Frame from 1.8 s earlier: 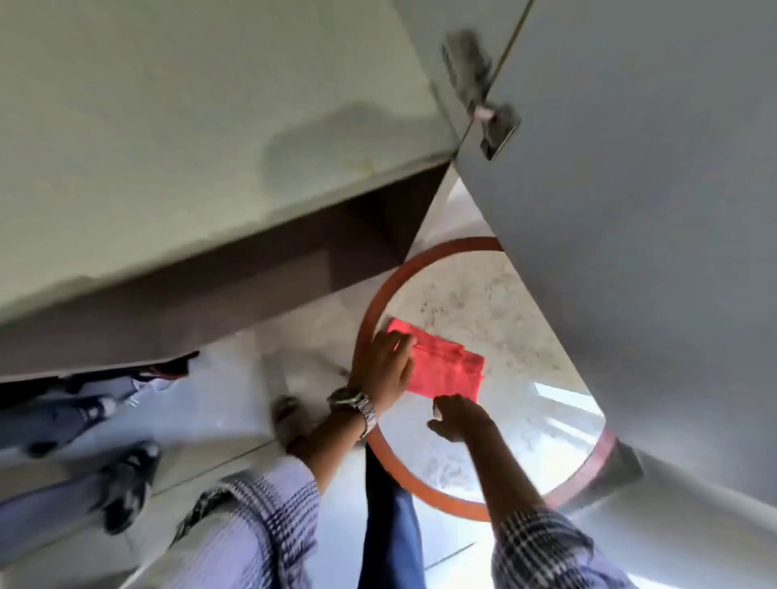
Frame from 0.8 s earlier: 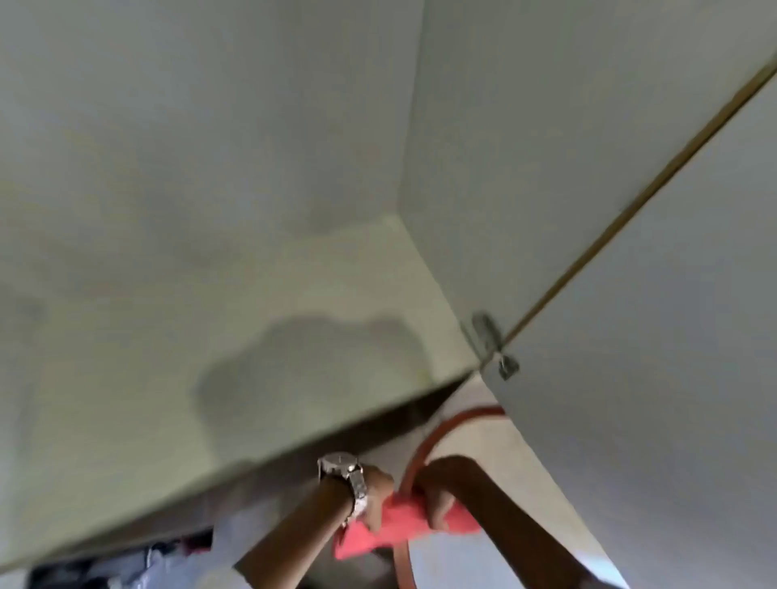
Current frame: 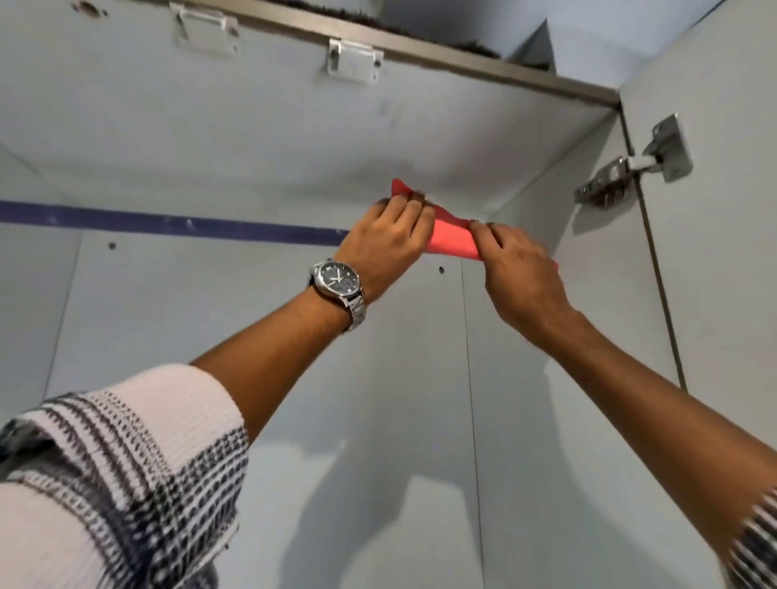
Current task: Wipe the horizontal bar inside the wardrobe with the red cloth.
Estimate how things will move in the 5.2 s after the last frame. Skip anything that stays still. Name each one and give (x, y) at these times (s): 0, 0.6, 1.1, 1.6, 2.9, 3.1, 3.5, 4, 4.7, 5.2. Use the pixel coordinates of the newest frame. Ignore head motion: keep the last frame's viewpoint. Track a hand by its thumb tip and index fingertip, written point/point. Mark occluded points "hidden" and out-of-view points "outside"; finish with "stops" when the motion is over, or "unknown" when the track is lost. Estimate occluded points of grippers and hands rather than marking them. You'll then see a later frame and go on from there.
red cloth: (455, 237) (436, 245) (429, 249) (322, 239) (90, 221) (158, 227) (265, 233) (369, 239) (463, 246) (400, 244)
left hand: (410, 225)/(421, 210) (424, 262)/(406, 225) (405, 255)/(399, 222) (275, 252)/(280, 216) (14, 241)/(23, 190) (58, 251)/(12, 192) (188, 254)/(143, 212) (316, 268)/(274, 222) (387, 281)/(368, 229) (296, 279)/(282, 223)
right hand: (497, 258)/(477, 222) (444, 265)/(450, 227) (428, 252)/(441, 227) (308, 246)/(327, 218) (42, 232)/(88, 205) (109, 232)/(161, 218) (233, 243)/(268, 225) (349, 248)/(372, 232) (438, 254)/(453, 227) (352, 252)/(365, 227)

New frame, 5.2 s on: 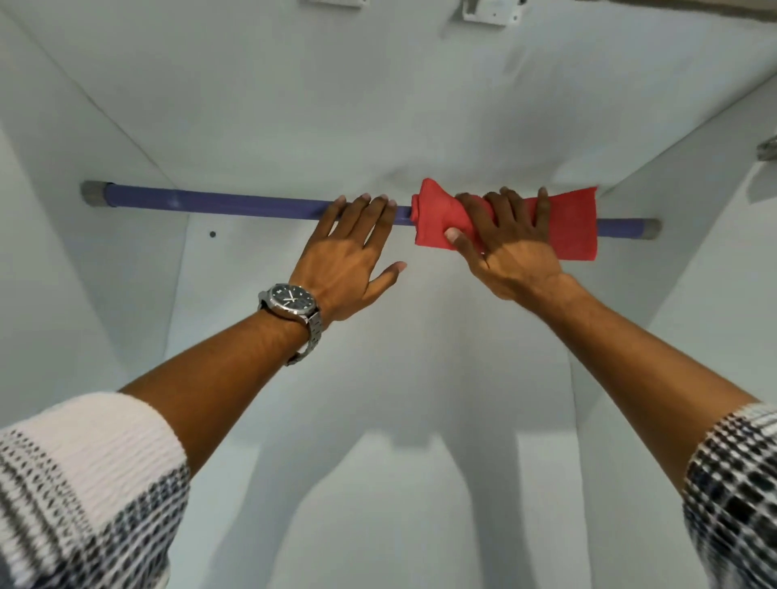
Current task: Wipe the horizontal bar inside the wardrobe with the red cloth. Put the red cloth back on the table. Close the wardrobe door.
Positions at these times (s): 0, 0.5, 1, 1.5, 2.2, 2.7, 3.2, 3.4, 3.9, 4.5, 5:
red cloth: (504, 222) (362, 215) (243, 206) (253, 206) (449, 221) (601, 233) outside hidden hidden hidden hidden
left hand: (400, 259)/(385, 200) (258, 243)/(242, 191) (149, 231)/(126, 188) (195, 253)/(159, 172) (420, 252)/(391, 189) (524, 237)/(544, 204) outside unknown
right hand: (458, 230)/(469, 203) (312, 217)/(335, 192) (194, 218)/(213, 183) (207, 214)/(212, 174) (431, 247)/(443, 193) (626, 259)/(588, 207) outside unknown

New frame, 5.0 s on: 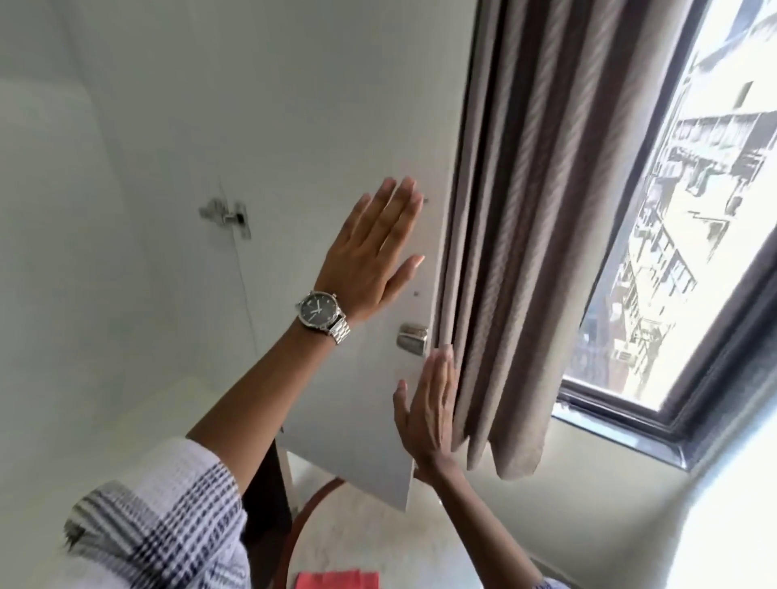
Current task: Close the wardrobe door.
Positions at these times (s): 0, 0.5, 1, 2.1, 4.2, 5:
wardrobe door with black handle and lock: (346, 219) (354, 195) (315, 242) (118, 243) outside outside
left hand: (415, 247)/(408, 193) (441, 252)/(439, 193) (359, 293)/(348, 219) outside unknown
right hand: (403, 383)/(439, 349) (378, 386)/(421, 344) (290, 451)/(343, 401) (7, 489)/(42, 423) outside outside

